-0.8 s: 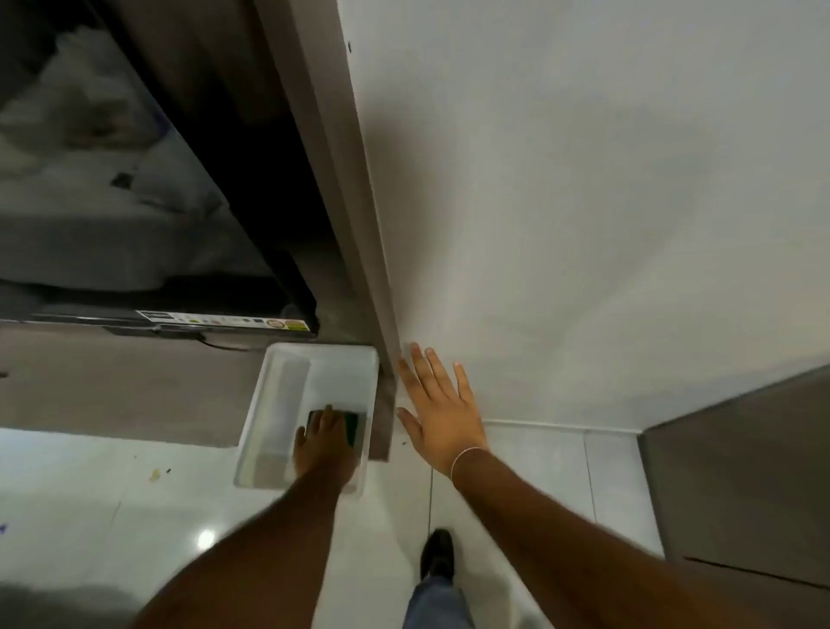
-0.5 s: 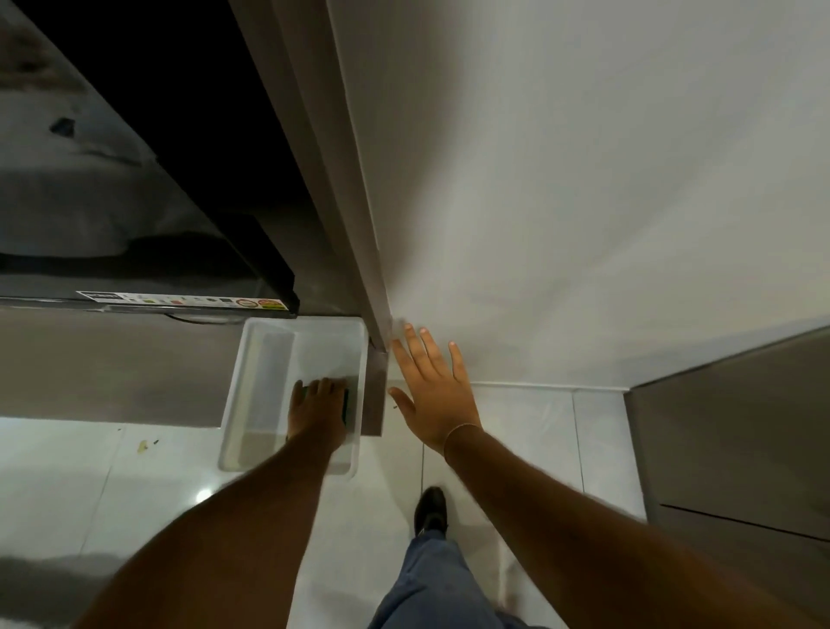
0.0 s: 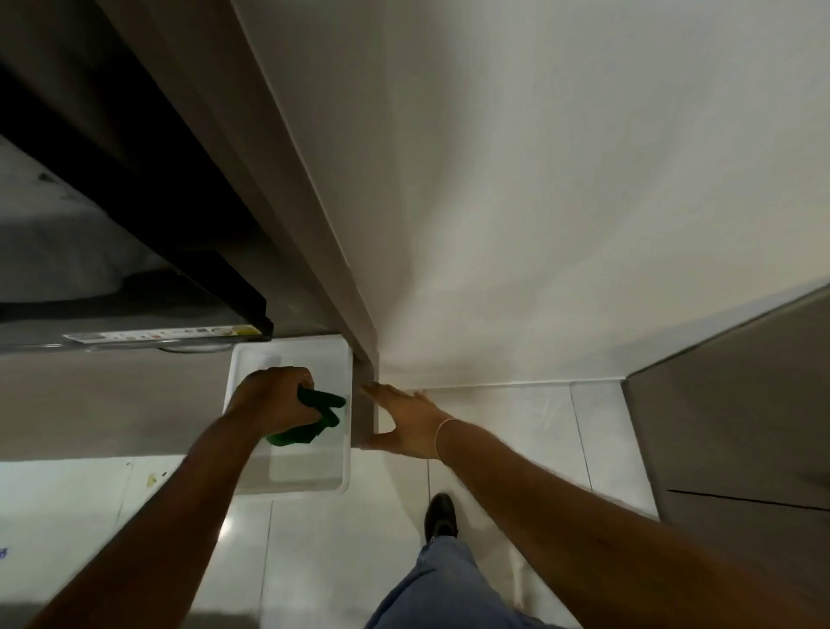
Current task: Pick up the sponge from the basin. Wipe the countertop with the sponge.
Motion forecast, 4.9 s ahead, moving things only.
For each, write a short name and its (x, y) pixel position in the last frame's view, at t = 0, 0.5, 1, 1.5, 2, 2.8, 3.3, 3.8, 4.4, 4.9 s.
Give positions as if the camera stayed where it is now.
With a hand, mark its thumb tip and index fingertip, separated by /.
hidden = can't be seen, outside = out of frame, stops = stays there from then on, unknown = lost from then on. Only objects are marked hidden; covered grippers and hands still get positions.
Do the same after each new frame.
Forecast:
green sponge: (309, 415) (607, 427) outside outside outside outside outside outside outside outside
left hand: (322, 414)/(313, 398) (622, 425)/(630, 413) outside outside outside outside outside outside outside outside
right hand: (358, 440)/(360, 384) (603, 443)/(597, 424) outside outside outside outside outside outside outside outside

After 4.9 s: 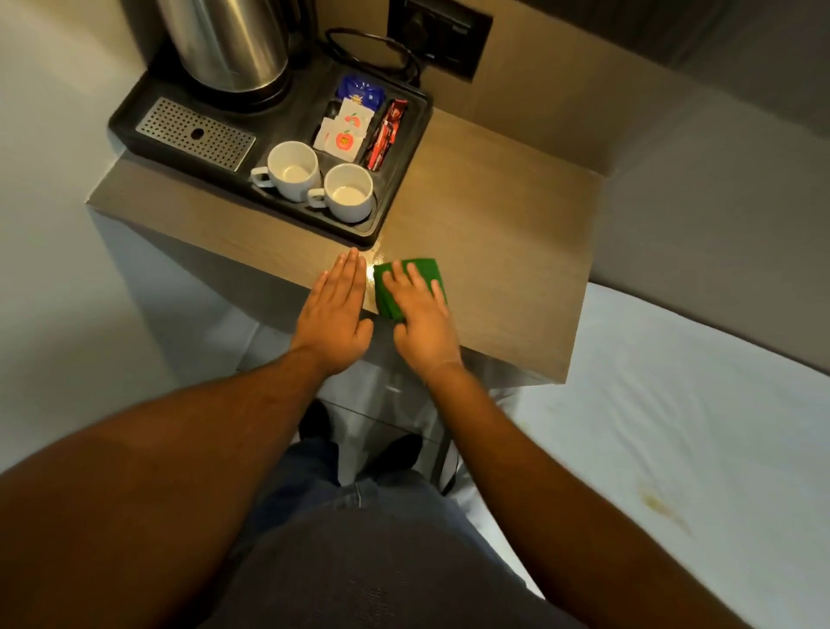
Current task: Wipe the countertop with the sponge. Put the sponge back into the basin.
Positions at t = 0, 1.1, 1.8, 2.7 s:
green sponge: (409, 288) (395, 285) (302, 183) outside
left hand: (363, 321)/(358, 261) (362, 319)/(352, 259) (254, 240)/(231, 155) outside
right hand: (408, 324)/(391, 269) (391, 319)/(374, 265) (317, 228)/(294, 162) outside

